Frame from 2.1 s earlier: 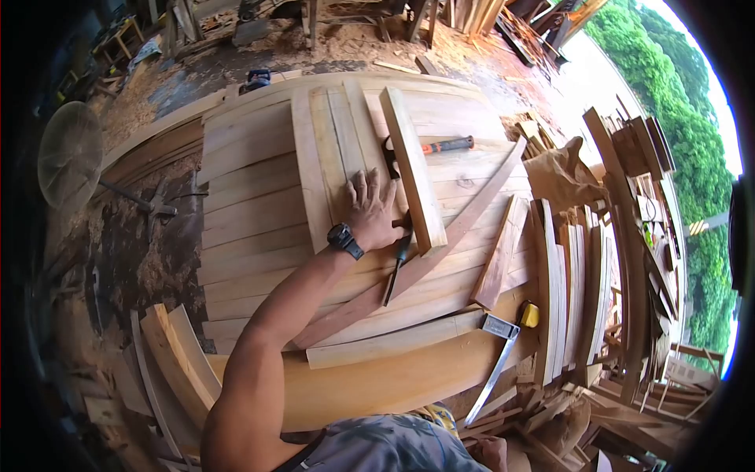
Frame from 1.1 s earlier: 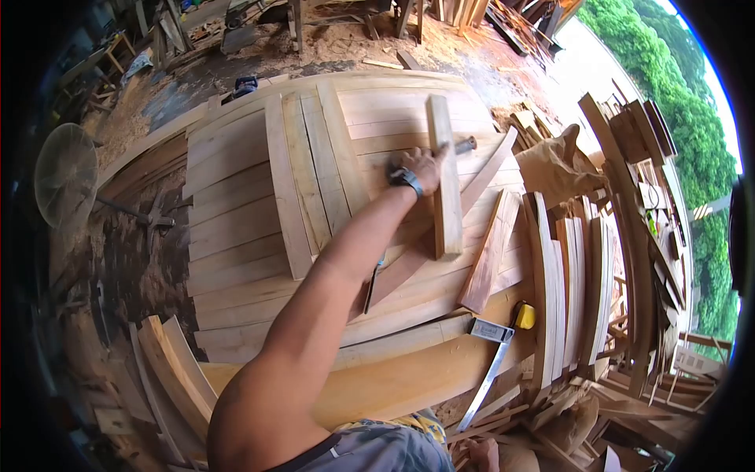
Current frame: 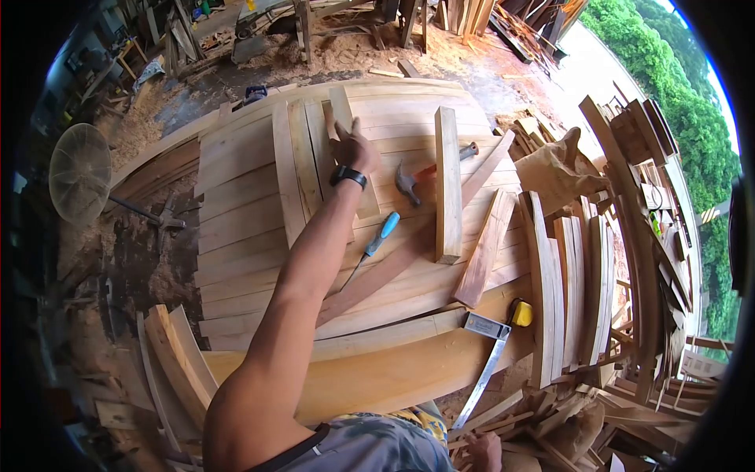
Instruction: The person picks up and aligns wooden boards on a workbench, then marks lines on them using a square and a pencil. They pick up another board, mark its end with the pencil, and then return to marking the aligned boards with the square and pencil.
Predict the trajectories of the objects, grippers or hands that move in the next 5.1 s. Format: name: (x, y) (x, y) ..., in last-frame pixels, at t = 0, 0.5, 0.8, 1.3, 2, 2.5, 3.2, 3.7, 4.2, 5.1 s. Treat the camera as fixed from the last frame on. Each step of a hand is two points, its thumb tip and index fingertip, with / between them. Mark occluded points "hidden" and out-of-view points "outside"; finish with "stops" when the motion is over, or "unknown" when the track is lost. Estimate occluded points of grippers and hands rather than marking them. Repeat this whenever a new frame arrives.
pale wooden board: (448, 183) (448, 183) (445, 173) (451, 198) (414, 399) (373, 412) (358, 364) (338, 361) (371, 364) (419, 366)
pale wooden board: (353, 153) (350, 218) (293, 283) (281, 333) (382, 402) (343, 426) (337, 401) (325, 402) (393, 411) (418, 399)
metal try square: (488, 363) (488, 363) (488, 363) (488, 363) (488, 363) (490, 358) (522, 341) (567, 305) (571, 322) (566, 336)
left hand: (366, 142)/(354, 117) (325, 235)/(364, 233) (256, 286)/(317, 286) (253, 345)/(296, 334) (400, 409)/(400, 393) (371, 447)/(363, 415) (312, 383)/(319, 367) (300, 386)/(301, 369) (375, 427)/(365, 395) (411, 396)/(412, 364)
right hand: (466, 433)/(471, 435) (449, 266)/(480, 241) (431, 222)/(466, 212) (445, 248)/(464, 245) (433, 467)/(459, 439) (464, 413)/(477, 395) (500, 400)/(511, 385) (556, 346)/(570, 339) (540, 363)/(555, 348) (485, 407)/(494, 393)

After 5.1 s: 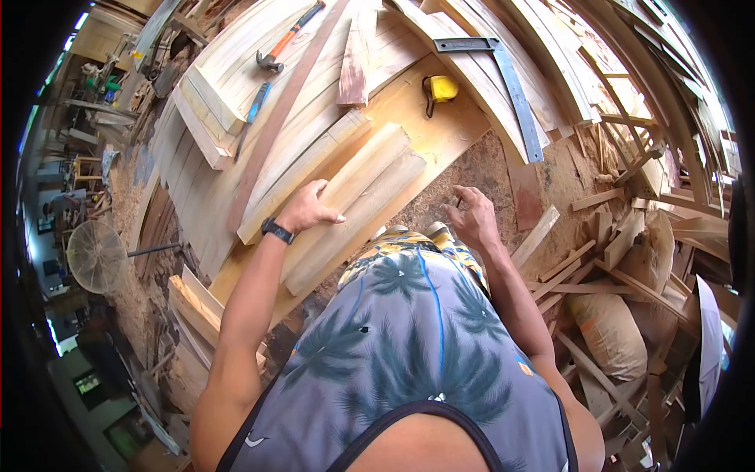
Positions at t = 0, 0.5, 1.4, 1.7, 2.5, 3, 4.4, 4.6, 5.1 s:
pale wooden board: (348, 189) (332, 211) (336, 259) (338, 238) (267, 231) (273, 223) (316, 200) stops
pale wooden board: (357, 222) (345, 231) stops
left hand: (340, 219)/(337, 189) (313, 202)/(349, 211) (330, 240)/(348, 250) (333, 208)/(354, 217) (207, 236)/(263, 185) (225, 268)/(232, 217) (252, 249)/(263, 254) (253, 249)/(261, 253) (253, 249)/(266, 258)
right hand: (448, 205)/(455, 186) (423, 176)/(425, 161) (423, 185)/(411, 177) (413, 175)/(402, 164) (390, 242)/(381, 210) (397, 156)/(395, 141) (379, 111)/(383, 120) stops

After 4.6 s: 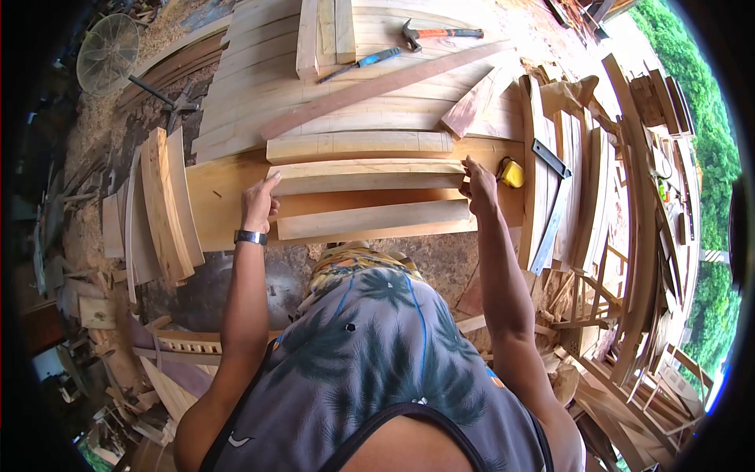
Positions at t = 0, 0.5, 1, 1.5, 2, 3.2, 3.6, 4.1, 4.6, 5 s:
pale wooden board: (368, 175) (370, 178) (371, 177) (372, 177) (372, 173) (352, 184) (346, 179) (356, 178) (370, 168) (372, 169)
left hand: (278, 170)/(278, 178) (279, 169)/(279, 186) (276, 171)/(267, 201) (277, 171)/(269, 201) (276, 170)/(275, 193) (246, 166)/(234, 194) (232, 177)/(223, 198) (241, 182)/(237, 198) (264, 189)/(264, 180) (277, 192)/(276, 183)

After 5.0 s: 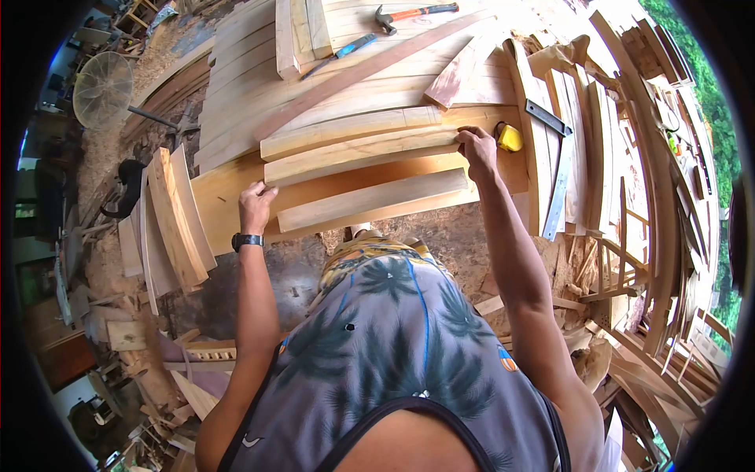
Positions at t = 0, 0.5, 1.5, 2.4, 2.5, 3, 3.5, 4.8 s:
pale wooden board: (374, 198) (374, 198) (383, 195) (392, 210) (394, 210) (390, 205) stops
left hand: (274, 187)/(273, 179) (271, 194)/(274, 181) (296, 223)/(282, 211) (290, 215)/(293, 232) (288, 217)/(299, 236) (279, 212)/(288, 231) (265, 216)/(264, 205) (281, 219)/(288, 231)
right hand: (459, 132)/(456, 127) (457, 140)/(454, 134) (471, 176)/(478, 163) (496, 178)/(493, 170) (499, 179)/(497, 171) (496, 183)/(494, 176) (496, 190)/(492, 180) (491, 181)/(487, 172)

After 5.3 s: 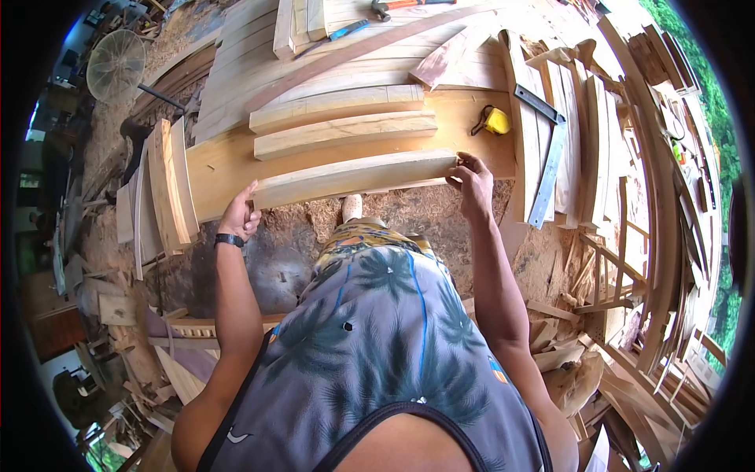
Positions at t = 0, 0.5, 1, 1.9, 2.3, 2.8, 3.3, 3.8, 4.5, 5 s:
pale wooden board: (356, 176) (346, 155) (346, 151) (348, 149) (344, 150) (344, 150) (342, 150) (342, 150) (351, 164) (371, 152)
left hand: (252, 175)/(263, 193) (248, 153)/(260, 182) (251, 151)/(254, 180) (266, 157)/(255, 151) (276, 171)/(255, 151) (276, 171)/(254, 153) (277, 169)/(253, 154) (277, 169)/(254, 156) (284, 181)/(258, 161) (377, 164)/(370, 139)
right hand: (454, 164)/(457, 150) (439, 144)/(445, 133) (433, 150)/(446, 136) (426, 148)/(442, 125) (426, 150)/(439, 123) (430, 149)/(438, 127) (429, 147)/(437, 127) (430, 149)/(436, 129) (436, 170)/(450, 150) (455, 198)/(469, 182)

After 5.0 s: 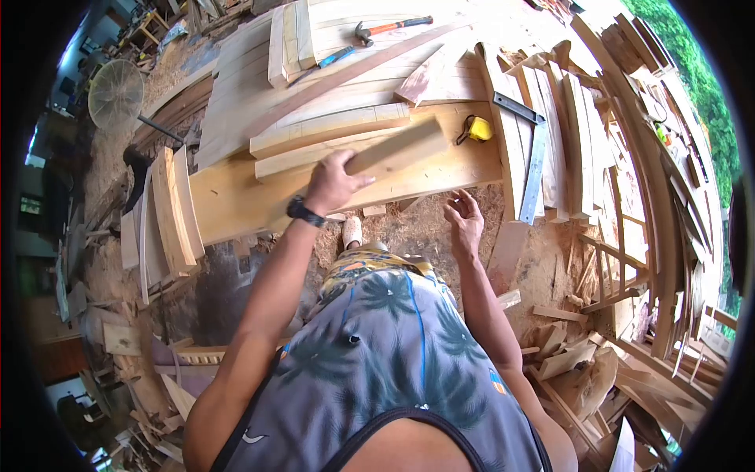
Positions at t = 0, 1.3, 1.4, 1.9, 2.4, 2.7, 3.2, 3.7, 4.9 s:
pale wooden board: (363, 165) (334, 186) (334, 186) (345, 182) (345, 176) (347, 180) (346, 175) stops
left hand: (369, 175)/(362, 153) (245, 178)/(242, 181) (249, 177)/(238, 180) (239, 169)/(240, 191) (243, 187)/(251, 188) (254, 197)/(253, 183) (264, 197)/(259, 181) stops
right hand: (446, 203)/(458, 188) (438, 177)/(435, 169) (438, 174)/(434, 167) (445, 155)/(448, 174) (445, 161)/(447, 157) (446, 174)/(452, 158) (437, 167)/(445, 146) (433, 164)/(440, 143) (435, 165)/(438, 144)

